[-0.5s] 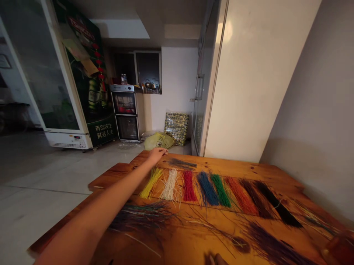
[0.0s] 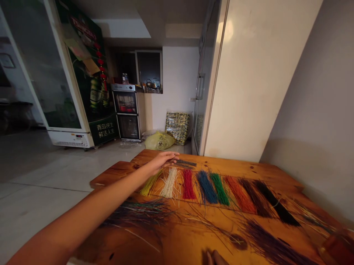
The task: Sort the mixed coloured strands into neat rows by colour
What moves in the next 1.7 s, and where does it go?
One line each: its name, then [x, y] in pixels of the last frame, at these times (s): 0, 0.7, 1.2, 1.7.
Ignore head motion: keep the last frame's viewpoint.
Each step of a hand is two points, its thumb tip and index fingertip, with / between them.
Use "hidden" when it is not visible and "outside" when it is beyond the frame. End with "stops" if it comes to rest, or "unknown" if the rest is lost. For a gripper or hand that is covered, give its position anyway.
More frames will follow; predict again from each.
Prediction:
thin brownish strand: [178, 157] [221, 187] [201, 216] [193, 221]
left hand: [175, 155]/[178, 155] [206, 203]/[211, 208] [190, 220]/[196, 215] [191, 234]/[196, 224]

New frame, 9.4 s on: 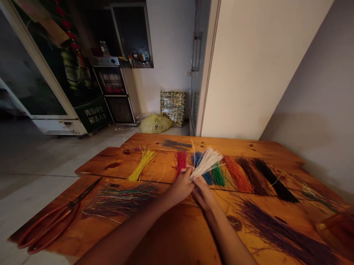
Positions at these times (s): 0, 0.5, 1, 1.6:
bundle of cream strands: [204, 166] [213, 177] [210, 178] [208, 179]
left hand: [196, 179]/[200, 172] [174, 186]/[176, 187] [166, 177]/[164, 176] unknown
right hand: [194, 176]/[190, 168] [213, 168]/[212, 179] [207, 169]/[209, 180] [205, 170]/[207, 182]

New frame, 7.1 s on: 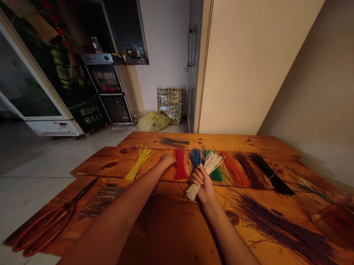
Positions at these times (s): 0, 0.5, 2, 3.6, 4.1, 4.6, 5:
bundle of cream strands: [202, 174] [201, 175] [204, 174] [190, 177] [179, 180] [161, 183] [152, 182]
left hand: [177, 157]/[175, 159] [186, 168]/[185, 164] [191, 171]/[193, 166] [191, 188]/[185, 173] [184, 183]/[184, 178] [168, 175]/[169, 176] [158, 174]/[153, 170]

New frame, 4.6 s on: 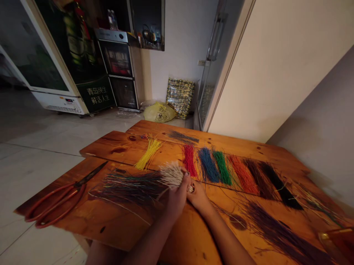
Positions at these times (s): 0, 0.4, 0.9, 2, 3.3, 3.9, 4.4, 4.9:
bundle of cream strands: [176, 178] [167, 176] [164, 175] [157, 175] [164, 176] [163, 178] [172, 173] [175, 168]
curved cream strand: hidden hidden hidden [200, 168] [182, 174] hidden hidden hidden
left hand: [187, 173]/[186, 174] [177, 170]/[172, 165] [175, 165]/[175, 178] [161, 162]/[159, 174] [170, 164]/[170, 170] [164, 163]/[166, 181] [191, 174]/[187, 188] [191, 173]/[187, 182]
right hand: [182, 189]/[181, 188] [188, 187]/[186, 188] [187, 188]/[185, 184] [216, 167]/[215, 170] [191, 178]/[192, 180] [204, 168]/[192, 169] [198, 173]/[188, 172] unknown

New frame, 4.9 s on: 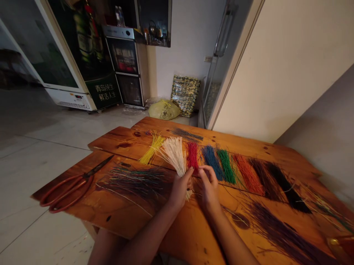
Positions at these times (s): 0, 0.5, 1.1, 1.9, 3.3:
bundle of cream strands: [178, 163] [204, 165] [207, 168] [197, 165] [196, 173]
left hand: [195, 169]/[190, 178] [201, 185]/[201, 176] [199, 188]/[200, 177] [201, 178]/[199, 175] [208, 181]/[201, 186]

